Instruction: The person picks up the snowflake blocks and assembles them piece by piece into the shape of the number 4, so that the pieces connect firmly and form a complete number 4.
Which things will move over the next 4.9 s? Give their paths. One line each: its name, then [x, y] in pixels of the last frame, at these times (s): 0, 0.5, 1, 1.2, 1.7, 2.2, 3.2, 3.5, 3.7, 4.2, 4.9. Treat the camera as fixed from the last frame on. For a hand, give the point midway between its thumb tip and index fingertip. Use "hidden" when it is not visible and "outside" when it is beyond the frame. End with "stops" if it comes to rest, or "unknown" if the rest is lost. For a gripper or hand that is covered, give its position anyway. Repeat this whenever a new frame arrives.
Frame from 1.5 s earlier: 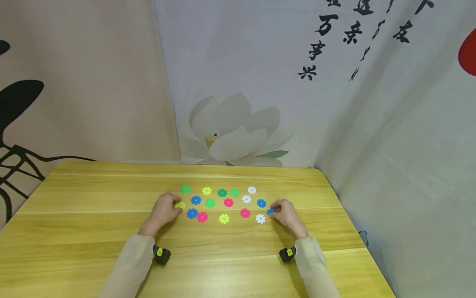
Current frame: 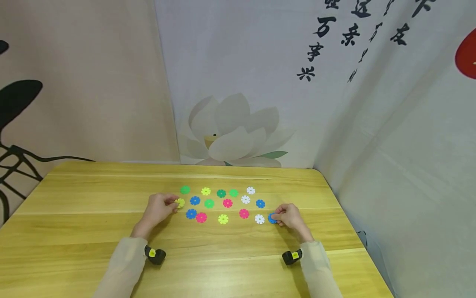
yellow snowflake block: [180, 203] [185, 202] [196, 204] [201, 204] [209, 204] [215, 207] [218, 207] [218, 204] [215, 202] [209, 198] [208, 196]
blue snowflake block: [273, 219] [264, 215] [251, 213] [247, 211] [234, 212] [227, 211] [225, 209] [226, 206] [224, 204] [217, 200] [216, 199]
left hand: [174, 202] [181, 203] [191, 205] [195, 206] [204, 206] [209, 208] [213, 209] [213, 205] [211, 204] [204, 199] [203, 198]
right hand: [269, 216] [260, 214] [248, 214] [244, 213] [231, 213] [225, 213] [223, 211] [224, 208] [232, 203] [250, 208] [255, 217]

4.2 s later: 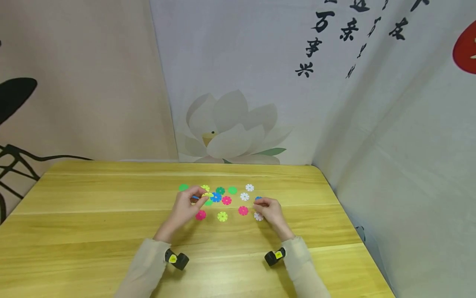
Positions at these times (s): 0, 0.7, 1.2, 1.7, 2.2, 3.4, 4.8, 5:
white snowflake block: [258, 217] [258, 216] [258, 216] [259, 216] [250, 207] [231, 197] stops
right hand: [249, 205] [254, 214] [254, 216] [255, 215] [248, 207] [229, 198] [226, 199] [226, 198]

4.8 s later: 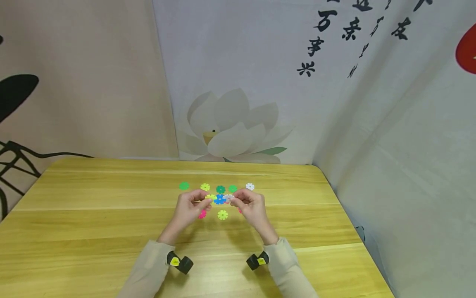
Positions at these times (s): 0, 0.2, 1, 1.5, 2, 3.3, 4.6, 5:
blue snowflake block: [259, 200] [259, 200] [259, 200] [259, 199] [260, 199] [251, 199] [233, 198] [232, 199]
right hand: [227, 199] [227, 198] [255, 193] [256, 197] [256, 201] [248, 199] [231, 200] [231, 201]

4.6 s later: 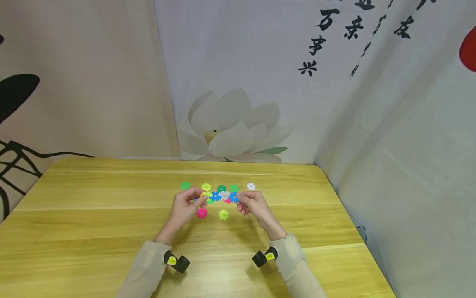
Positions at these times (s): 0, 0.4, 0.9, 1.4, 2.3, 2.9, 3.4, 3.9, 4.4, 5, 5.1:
yellow snowflake block: [207, 195] [206, 198] [207, 198] [206, 195] [201, 191] [200, 189] [199, 190] [197, 192] [198, 190] [190, 185] [189, 185]
blue snowflake block: [216, 196] [216, 200] [216, 201] [216, 196] [210, 194] [209, 192] [208, 193] [208, 196] [208, 193] [200, 187] [200, 186]
white snowflake block: [225, 195] [224, 197] [225, 201] [224, 197] [220, 195] [219, 194] [218, 195] [217, 197] [218, 195] [210, 187] [209, 185]
blue snowflake block: [234, 198] [233, 199] [233, 203] [233, 200] [228, 199] [226, 198] [225, 199] [226, 201] [225, 200] [220, 190] [219, 189]
left hand: [202, 197] [203, 199] [204, 199] [207, 195] [209, 194] [208, 191] [214, 198] [213, 200] [214, 198] [207, 191] [206, 191]
right hand: [232, 200] [232, 201] [232, 204] [231, 201] [227, 201] [225, 200] [224, 200] [224, 202] [223, 201] [241, 184] [244, 183]

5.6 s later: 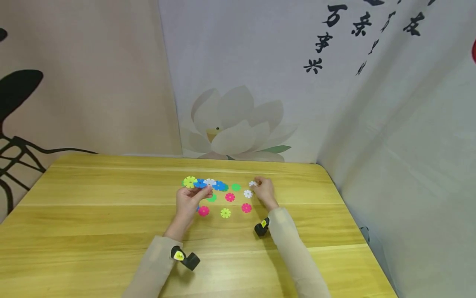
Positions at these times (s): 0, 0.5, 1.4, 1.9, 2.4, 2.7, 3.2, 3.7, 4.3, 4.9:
white snowflake block: [253, 184] [254, 186] [254, 189] [240, 184] [228, 185] [225, 183] [222, 185] stops
right hand: [248, 183] [250, 188] [252, 186] [239, 182] [229, 185] [227, 186] [223, 187] stops

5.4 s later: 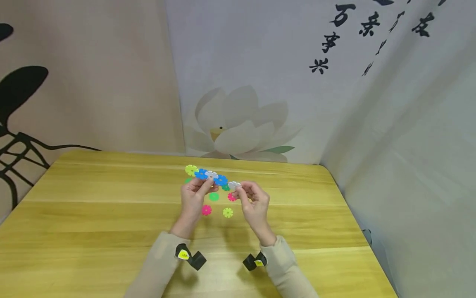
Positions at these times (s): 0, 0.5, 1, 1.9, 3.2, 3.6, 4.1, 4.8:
yellow snowflake block: [192, 171] [195, 176] [198, 182] [192, 167] stops
blue snowflake block: [202, 174] [205, 179] [209, 185] [202, 171] stops
white snowflake block: [211, 175] [215, 180] [218, 185] [212, 172] stops
blue snowflake block: [221, 180] [225, 184] [229, 190] [221, 177] stops
left hand: [210, 180] [214, 183] [217, 189] [211, 176] [208, 177] stops

